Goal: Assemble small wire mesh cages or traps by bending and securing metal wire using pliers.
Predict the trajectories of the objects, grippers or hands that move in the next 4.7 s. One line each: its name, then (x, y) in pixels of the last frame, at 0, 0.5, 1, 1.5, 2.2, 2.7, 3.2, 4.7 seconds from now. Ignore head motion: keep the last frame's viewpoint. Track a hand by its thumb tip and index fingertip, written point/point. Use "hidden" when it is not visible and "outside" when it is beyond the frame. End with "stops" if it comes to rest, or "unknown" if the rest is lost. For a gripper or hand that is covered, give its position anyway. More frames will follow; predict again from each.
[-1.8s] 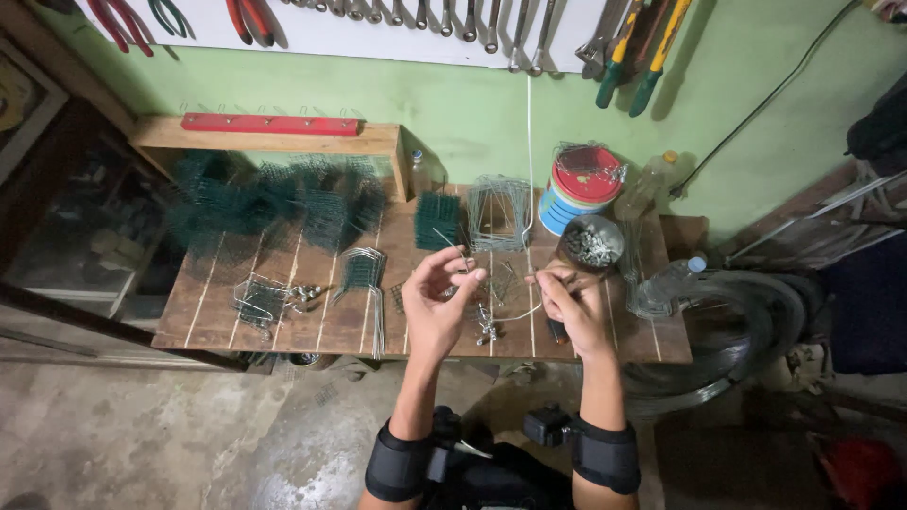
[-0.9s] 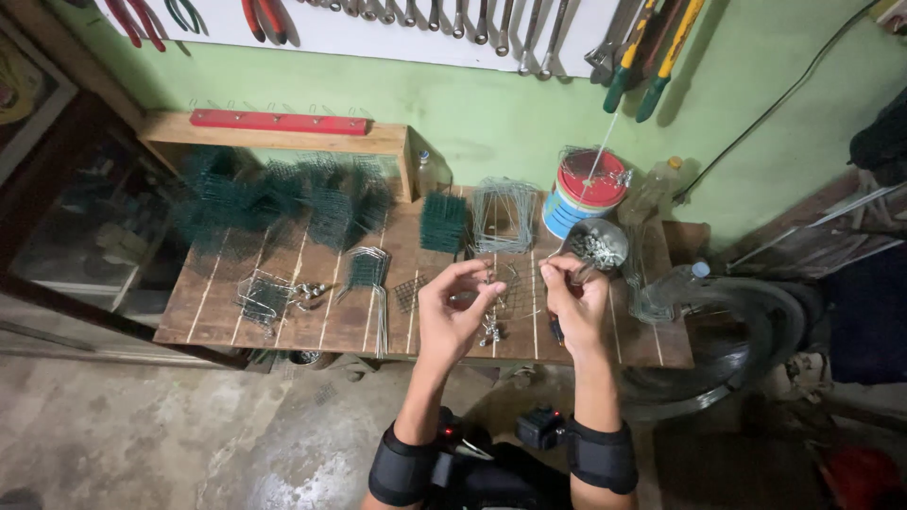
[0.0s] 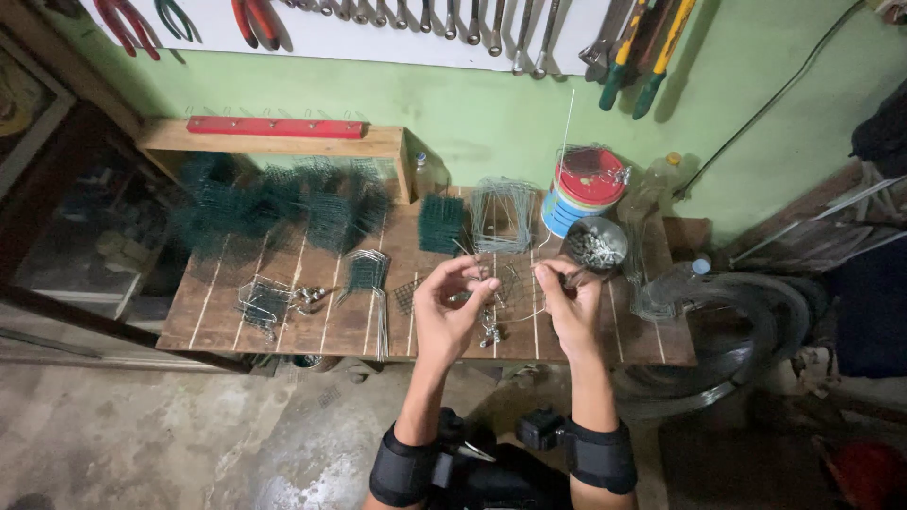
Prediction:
long bent silver wire: (534, 286) (534, 286) (536, 288) (512, 282) (410, 212) (414, 193) (409, 193) (414, 222)
small red-handled pliers: (564, 280) (573, 278) (581, 260) (521, 240) (524, 226) (491, 300) stops
metal file with orange and black handle: (558, 325) (558, 325) (558, 325) (558, 325) (558, 325) (558, 325) (542, 240) (454, 250)
left hand: (493, 285)/(480, 262) (491, 284)/(478, 261) (498, 287)/(488, 263) (465, 269)/(467, 257) (411, 216)/(410, 209) (420, 210)/(420, 195) (424, 216)/(422, 197) (420, 240)/(425, 228)
right hand: (540, 270)/(532, 270) (536, 271)/(531, 271) (543, 265)/(534, 266) (522, 264)/(512, 263) (520, 245)/(530, 243) (547, 255)/(551, 257) (556, 262)/(558, 251) (562, 275)/(546, 268)

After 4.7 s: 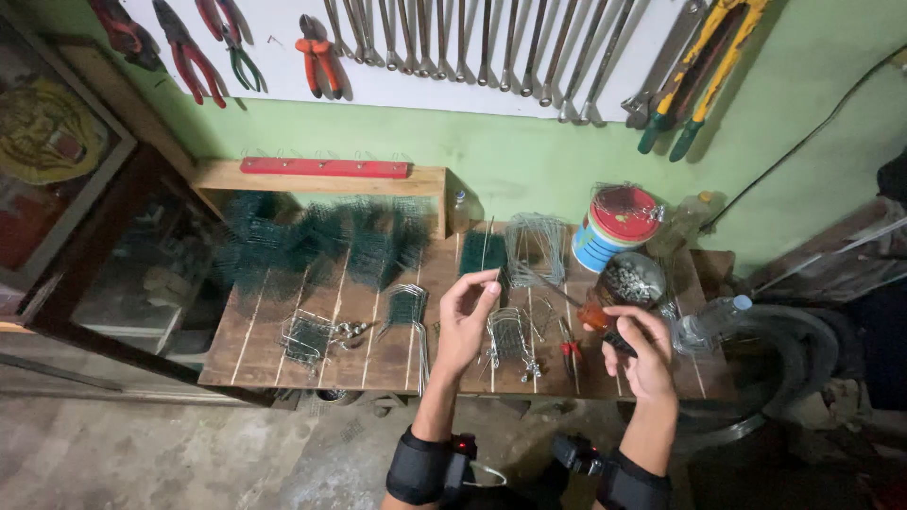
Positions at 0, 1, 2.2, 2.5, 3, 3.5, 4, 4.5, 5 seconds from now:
metal file with orange and black handle: (590, 315) (579, 320) (579, 324) (577, 326) (559, 327) (552, 318) (560, 315) (569, 315) (565, 304)
right hand: (626, 319)/(608, 311) (607, 337)/(600, 324) (600, 345)/(596, 327) (597, 346)/(591, 327) (567, 345)/(541, 310) (556, 330)/(540, 297) (567, 339)/(543, 298) (576, 330)/(547, 298) (592, 312)/(540, 292)

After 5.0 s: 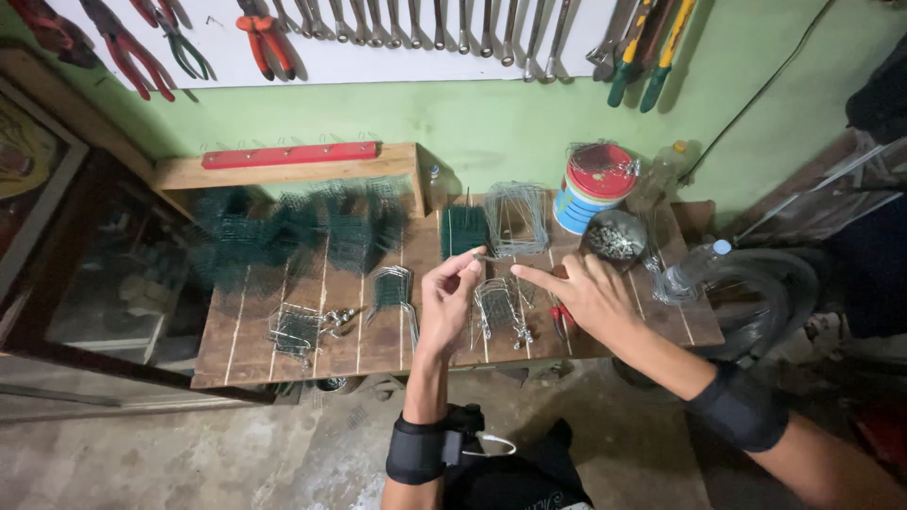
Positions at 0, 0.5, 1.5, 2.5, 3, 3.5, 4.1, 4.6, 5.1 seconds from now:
long bent silver wire: (462, 252) (463, 253) (457, 255) (460, 258) (458, 264) (458, 265) (451, 266) (467, 274) (465, 277)
metal file with orange and black handle: (536, 276) (553, 294) (536, 277) (547, 283) (556, 285) (559, 287) (554, 267) (570, 294) (578, 275)
left hand: (478, 266)/(485, 253) (479, 270)/(481, 255) (484, 272)/(480, 258) (473, 274)/(484, 270) (480, 282)/(491, 271) (482, 283)/(491, 275) (483, 283)/(491, 277) (488, 290)/(497, 283) (498, 293)/(505, 293)
right hand: (570, 281)/(516, 266) (541, 312)/(516, 266) (569, 279)/(514, 267) (555, 296)/(516, 265) (561, 297)/(522, 268) (561, 298)/(527, 272) (576, 275)/(530, 264) (572, 313)/(532, 277) (582, 288)/(576, 282)

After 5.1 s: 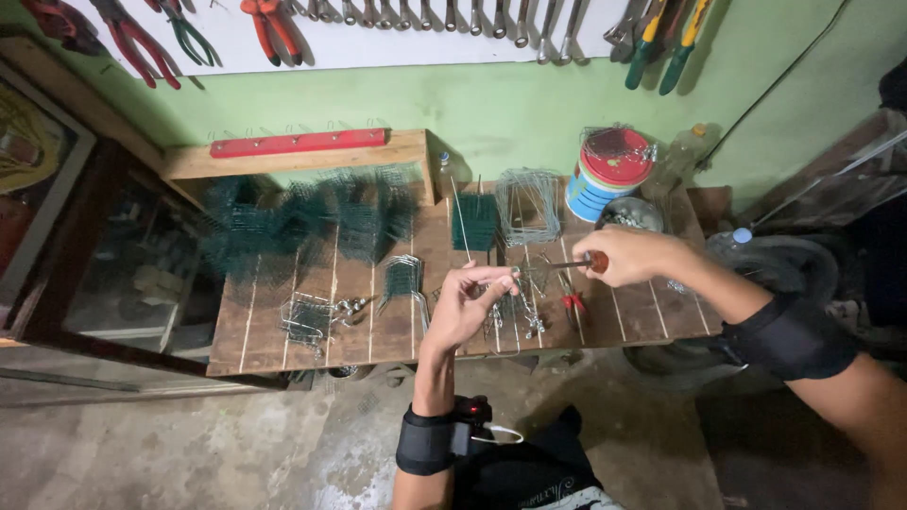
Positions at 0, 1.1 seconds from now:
long bent silver wire: (475, 264) (447, 264)
metal file with orange and black handle: (590, 262) (530, 251)
left hand: (508, 280)/(516, 280) (478, 252)/(481, 241)
right hand: (594, 275)/(588, 268) (526, 253)/(527, 230)

